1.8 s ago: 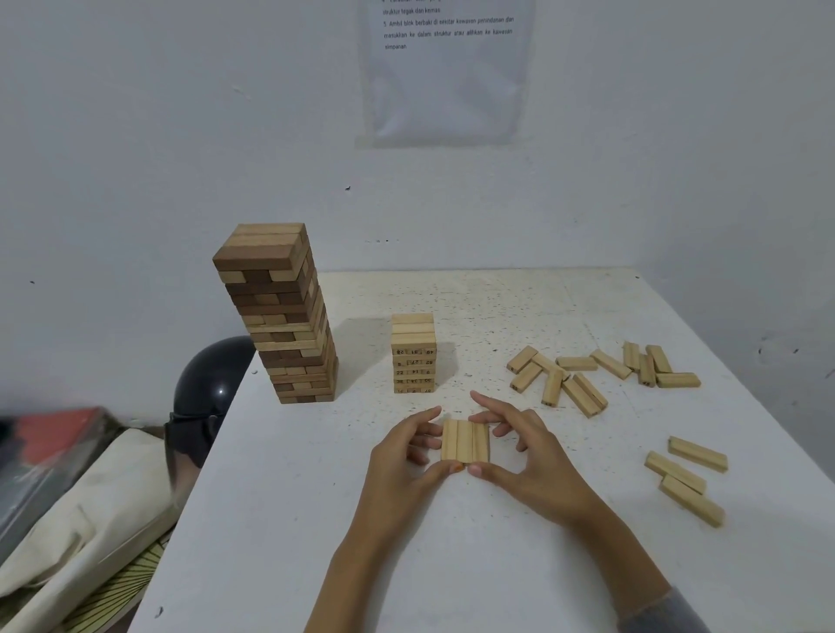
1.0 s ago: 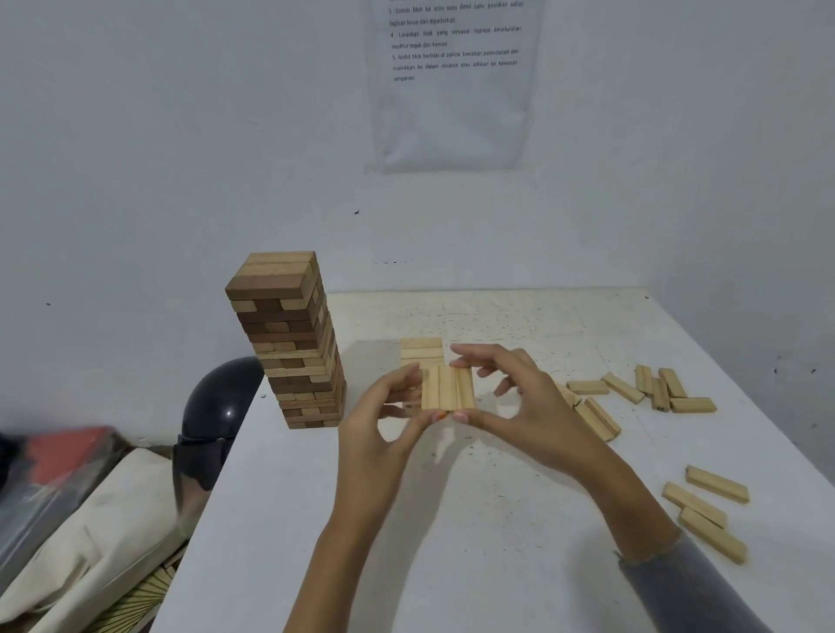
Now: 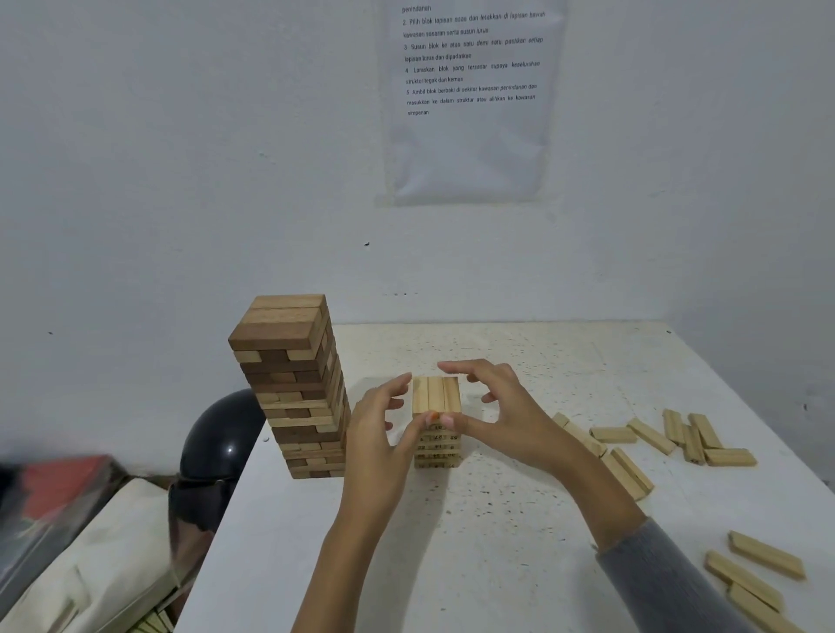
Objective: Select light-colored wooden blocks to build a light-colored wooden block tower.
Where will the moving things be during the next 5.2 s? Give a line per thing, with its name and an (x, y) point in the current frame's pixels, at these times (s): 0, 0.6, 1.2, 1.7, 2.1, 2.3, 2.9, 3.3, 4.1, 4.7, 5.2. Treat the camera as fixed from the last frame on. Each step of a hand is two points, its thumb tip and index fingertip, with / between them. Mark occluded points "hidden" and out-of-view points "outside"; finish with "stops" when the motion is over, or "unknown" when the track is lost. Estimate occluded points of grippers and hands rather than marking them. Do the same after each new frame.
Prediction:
light wooden block: (590, 465) (590, 465) (590, 465) (590, 465) (590, 465) (590, 465) (590, 458) (608, 453) (577, 482) (549, 507) (478, 529)
light wooden block: (633, 470) (633, 470) (633, 470) (633, 470) (633, 469) (633, 468) (633, 467) hidden hidden (599, 506) (528, 512)
light wooden block: (651, 436) (651, 436) (651, 436) (651, 436) (651, 436) (651, 436) (651, 436) (651, 436) (655, 441) (573, 488) (494, 533)
left hand: (427, 406)/(413, 371) (406, 381)/(441, 370) (410, 382)/(407, 363) (421, 397)/(407, 356) (553, 444)/(561, 408) (583, 468)/(589, 437) (600, 457)/(596, 436) (617, 462)/(620, 431) (600, 434)/(616, 432) (537, 474)/(547, 462) (478, 502)/(475, 484)
right hand: (440, 417)/(438, 363) (468, 383)/(436, 375) (462, 383)/(450, 367) (508, 387)/(505, 356) (607, 451)/(590, 429) (643, 471)/(630, 450) (637, 467)/(630, 442) (685, 442)/(653, 436) (652, 447)/(662, 439) (560, 489)/(558, 473) (498, 500)/(497, 485)

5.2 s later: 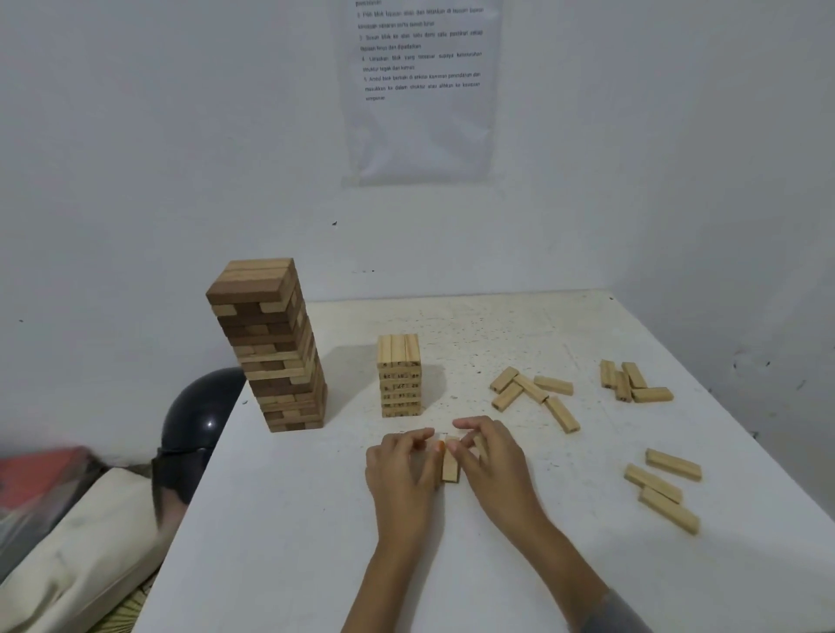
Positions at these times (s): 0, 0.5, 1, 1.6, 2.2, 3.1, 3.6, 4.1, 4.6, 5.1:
light wooden block: (437, 462) (434, 465) (443, 468) (454, 470) (453, 471) (452, 471) (440, 434) (402, 353) stops
light wooden block: (480, 445) (477, 441) (460, 446) (448, 444) (450, 444) (449, 444) (437, 408) (403, 330) (398, 330) (396, 334)
light wooden block: (450, 463) (451, 460) (451, 457) (451, 457) (451, 457) (452, 457) (439, 421) (402, 342) stops
left hand: (436, 439)/(434, 425) (412, 466)/(416, 427) (429, 474)/(431, 419) (445, 481)/(423, 419) (442, 482)/(423, 425) (444, 483)/(443, 457) (437, 446)/(412, 402) (395, 356)/(379, 309) (387, 358)/(372, 313) (364, 341)/(368, 316)
right hand: (454, 435)/(453, 424) (479, 438)/(481, 430) (440, 483)/(455, 421) (458, 479)/(460, 423) (458, 480)/(462, 426) (463, 480)/(457, 451) (451, 446)/(461, 398) (414, 362)/(422, 324) (406, 362)/(415, 323) (431, 335)/(432, 315)

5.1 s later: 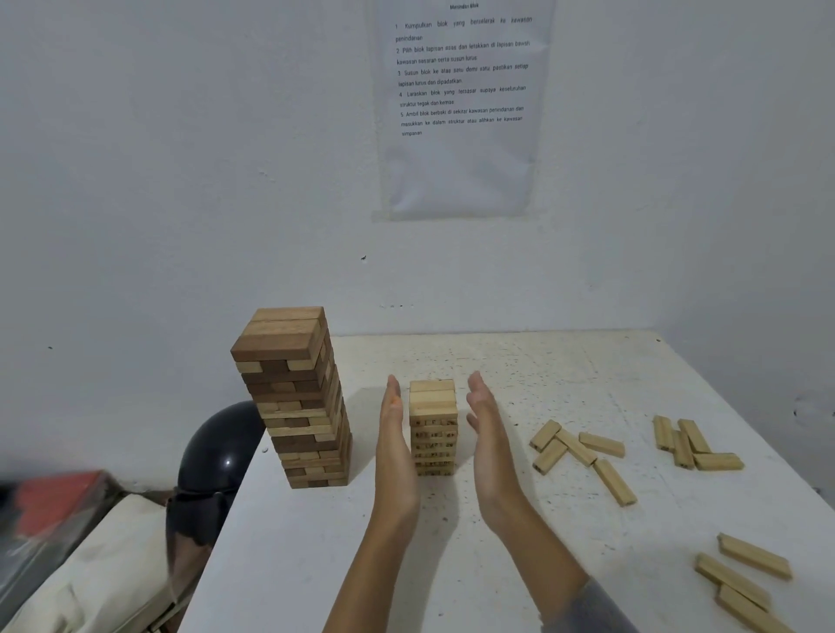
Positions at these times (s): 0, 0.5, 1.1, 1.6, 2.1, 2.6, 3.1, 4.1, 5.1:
light wooden block: (575, 446) (575, 446) (575, 446) (575, 446) (580, 451) (618, 449) (653, 443) (565, 474) (462, 531)
light wooden block: (614, 482) (614, 482) (614, 482) (616, 480) (617, 479) hidden hidden (628, 482) (507, 534)
light wooden block: (682, 448) (682, 448) (682, 448) (682, 448) (682, 448) (682, 448) (680, 444) (585, 488) (482, 531)
left hand: (396, 397)/(400, 367) (402, 393)/(407, 369) (401, 388)/(392, 358) (569, 418)/(571, 369) (564, 460)/(585, 448) (620, 446)/(621, 438) (646, 440)/(667, 431) (563, 472)/(575, 448) (451, 535)/(457, 497)
right hand: (470, 391)/(469, 365) (458, 387)/(444, 372) (489, 383)/(484, 361) (589, 399)/(593, 366) (600, 476)/(612, 448) (676, 467)/(663, 457) (672, 451)/(676, 421) (587, 466)/(589, 464) (501, 502)/(492, 492)

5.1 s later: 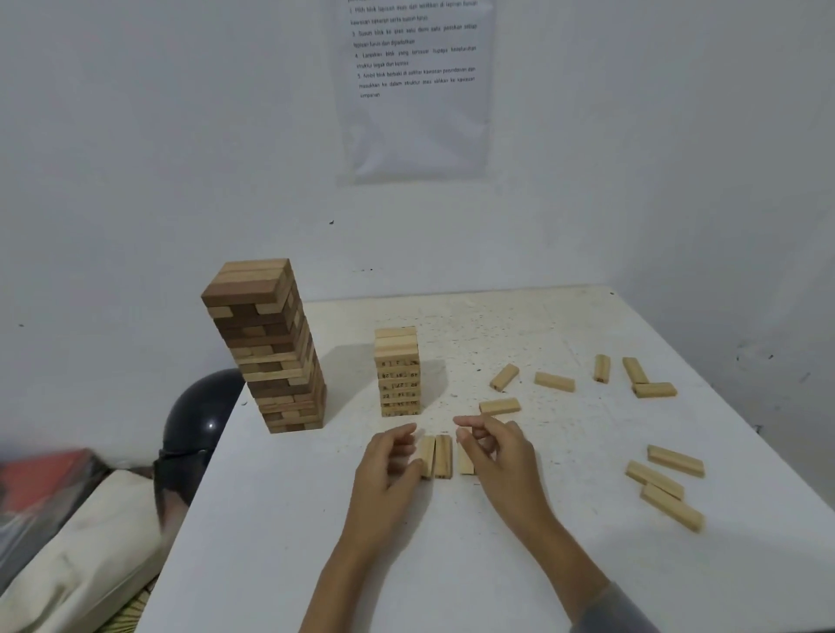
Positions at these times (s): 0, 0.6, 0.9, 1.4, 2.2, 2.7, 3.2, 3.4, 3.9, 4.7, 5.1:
light wooden block: (425, 457) (428, 458) (428, 460) (429, 462) (422, 442) (388, 339) stops
light wooden block: (466, 457) (458, 456) (458, 460) (458, 461) (455, 441) (418, 338) (409, 335) stops
light wooden block: (444, 456) (443, 456) (443, 460) (443, 462) (439, 441) (403, 339) stops
left hand: (416, 462)/(421, 428) (435, 481)/(416, 424) (438, 485)/(417, 428) (440, 489)/(418, 432) (435, 468)/(408, 412) (396, 354)/(380, 316) (389, 346)/(374, 314) (386, 338)/(371, 308) (357, 313)/(372, 309) (365, 316)/(384, 304) (370, 292)/(362, 267)
right hand: (461, 431)/(452, 423) (449, 479)/(448, 411) (447, 484)/(446, 414) (444, 488)/(446, 414) (441, 471)/(438, 406) (405, 360)/(401, 306) (393, 352)/(391, 307) (401, 344)/(399, 301) (425, 323)/(395, 326) (412, 316)/(391, 322) (479, 304)/(467, 297)

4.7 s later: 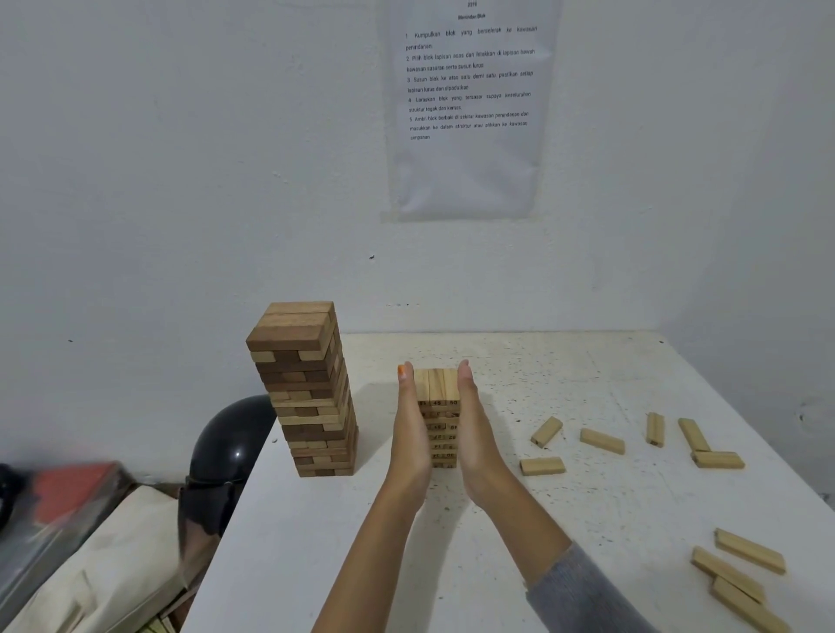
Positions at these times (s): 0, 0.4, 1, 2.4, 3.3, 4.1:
light wooden block: (541, 466) (541, 466) (541, 466) (666, 508) (641, 512) (479, 512)
light wooden block: (601, 441) (601, 441) (601, 441) (773, 517) (752, 541) (524, 506)
light wooden block: (750, 551) (750, 551) (750, 551) (750, 551) (697, 531) (497, 535)
left hand: (408, 366)/(426, 350) (419, 348)/(409, 316) (560, 409)/(576, 399) (671, 505)/(685, 479) (641, 509)/(645, 483) (477, 515)/(478, 494)
right hand: (456, 366)/(431, 367) (530, 359)/(514, 348) (614, 421)/(597, 401) (775, 530)/(742, 491) (718, 525)/(706, 526) (494, 501)/(495, 499)

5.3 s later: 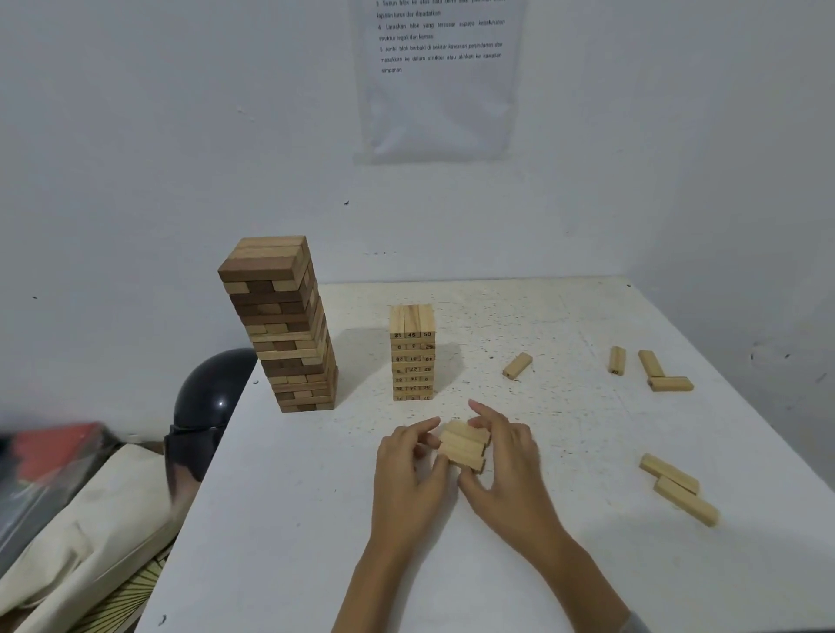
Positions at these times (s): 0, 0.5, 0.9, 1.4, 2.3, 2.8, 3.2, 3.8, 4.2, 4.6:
light wooden block: (461, 458) (463, 457) (463, 457) (462, 458) (460, 449) (426, 337) (413, 320) stops
light wooden block: (468, 432) (461, 430) (461, 430) (461, 430) (458, 423) (424, 312) (412, 299) stops
light wooden block: (463, 445) (462, 443) (463, 443) (462, 443) (459, 435) (425, 323) (413, 309) stops
left hand: (448, 453)/(446, 419) (456, 462)/(442, 412) (451, 460)/(438, 412) (451, 462)/(441, 415) (452, 461)/(432, 409) (411, 347)/(393, 297) (397, 322)/(383, 280) (382, 326)/(373, 288) (388, 325)/(382, 293) (389, 324)/(383, 292)
right hand: (458, 466)/(462, 404) (468, 466)/(474, 405) (470, 466)/(476, 408) (469, 468)/(472, 409) (468, 460)/(474, 402) (435, 349)/(448, 291) (419, 326)/(427, 276) (439, 329)/(447, 282) (419, 327)/(436, 288) (422, 325)/(436, 287)

